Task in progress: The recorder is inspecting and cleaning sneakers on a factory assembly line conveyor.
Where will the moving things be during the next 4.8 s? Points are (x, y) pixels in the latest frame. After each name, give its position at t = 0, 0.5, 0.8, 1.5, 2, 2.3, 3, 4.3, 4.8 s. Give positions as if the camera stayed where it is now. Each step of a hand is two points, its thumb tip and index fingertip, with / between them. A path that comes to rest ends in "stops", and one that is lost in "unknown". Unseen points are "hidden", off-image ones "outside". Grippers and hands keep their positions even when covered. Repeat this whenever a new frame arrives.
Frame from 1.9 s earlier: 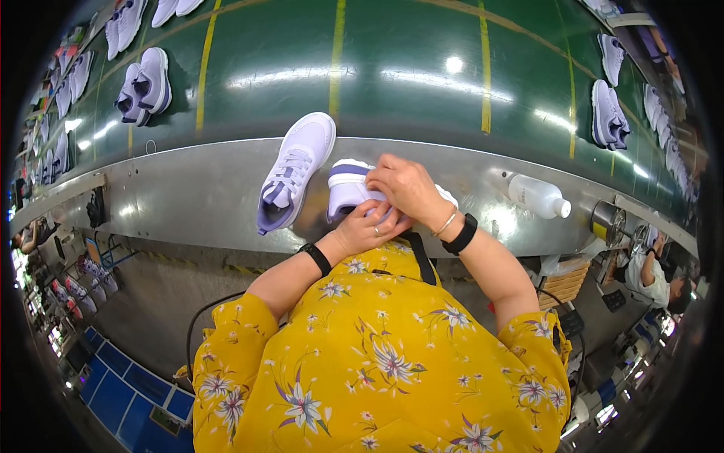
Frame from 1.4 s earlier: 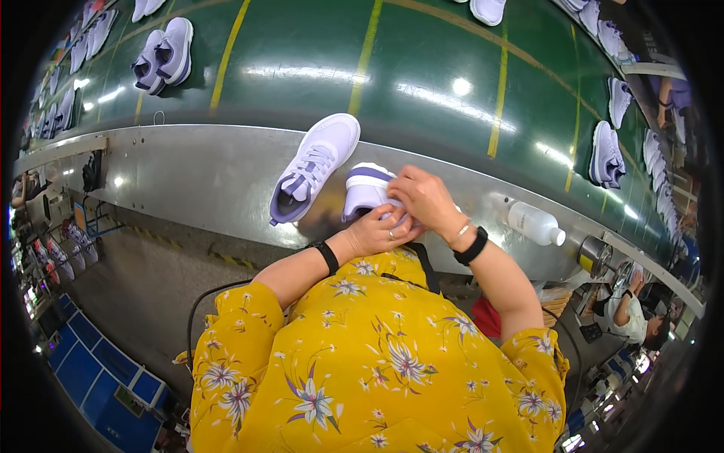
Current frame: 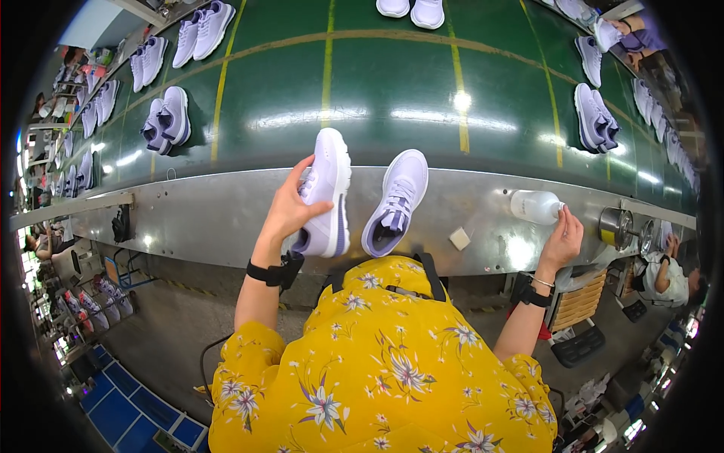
lavender sneaker: (326, 195) (351, 207) (363, 211) (373, 214) (384, 214) (386, 213) (389, 216) (431, 218) (438, 218)
translucent plastic bottle: (535, 207) (535, 207) (535, 207) (535, 207) (543, 208) (544, 208) (545, 200) (561, 202) (561, 202)
small white cloth: (559, 210) (562, 207) (563, 207) (567, 208) (568, 212) (578, 229) (557, 233) (457, 187) (457, 207)
left hand: (328, 206)/(312, 157) (353, 215)/(329, 171) (365, 222)/(341, 176) (366, 232)/(359, 181) (374, 233)/(367, 180) (377, 233)/(369, 180) (392, 226)/(376, 181) (432, 229)/(422, 179) (437, 231)/(429, 180)
right hand: (562, 212)/(567, 205) (558, 211)/(565, 206) (563, 211)/(567, 207) (567, 209)/(570, 207) (555, 205)/(572, 207) (573, 218)/(576, 221) (572, 217)/(565, 212) (460, 192)/(463, 186) (461, 211)/(462, 206)

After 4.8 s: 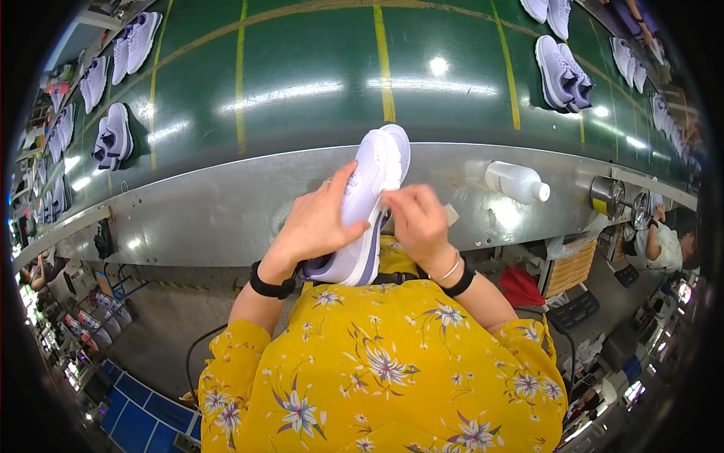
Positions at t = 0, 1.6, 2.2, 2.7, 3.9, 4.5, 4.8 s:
lavender sneaker: (362, 210) (378, 204) (378, 203) (384, 202) (396, 198) (403, 199) (404, 199)
small white cloth: (385, 195) (438, 194) (411, 195) (421, 198) (433, 193) (441, 201) (444, 204)
left hand: (362, 225)/(350, 163) (365, 222)/(392, 217) (380, 224)/(405, 220) (387, 225)/(414, 216) (395, 221)/(427, 215) stops
right hand: (391, 198)/(389, 193) (432, 196)/(430, 189) (417, 204)/(418, 197) (427, 206)/(429, 199) (435, 202)/(438, 196) (456, 232)/(458, 225) (453, 223)/(456, 217)

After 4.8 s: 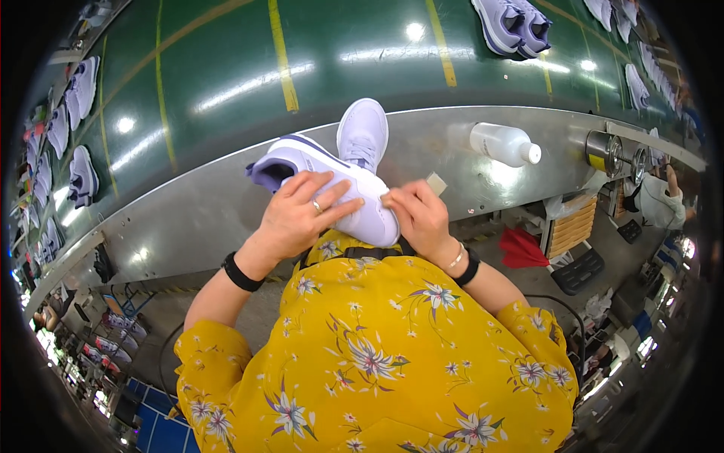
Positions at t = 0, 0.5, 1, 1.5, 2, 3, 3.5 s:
lavender sneaker: (361, 140) (361, 140) (361, 140) (361, 140) (361, 140) (361, 140) (377, 141)
lavender sneaker: (330, 189) (332, 189) (335, 186) (339, 186) (340, 184) (314, 147) (332, 143)
small white cloth: (372, 190) (381, 196) (393, 207) (399, 208) (419, 189) (448, 162) (454, 165)
left hand: (325, 211)/(359, 201) (327, 211)/(361, 201) (332, 209)/(366, 200) (334, 207)/(369, 198) (337, 206)/(370, 197) (283, 157)/(288, 150) (312, 160)/(312, 144)
right hand: (393, 208)/(393, 202) (387, 199)/(387, 193) (396, 207)/(397, 202) (400, 208)/(402, 201) (410, 215)/(410, 211) (425, 174)/(423, 156) (412, 159)/(402, 141)

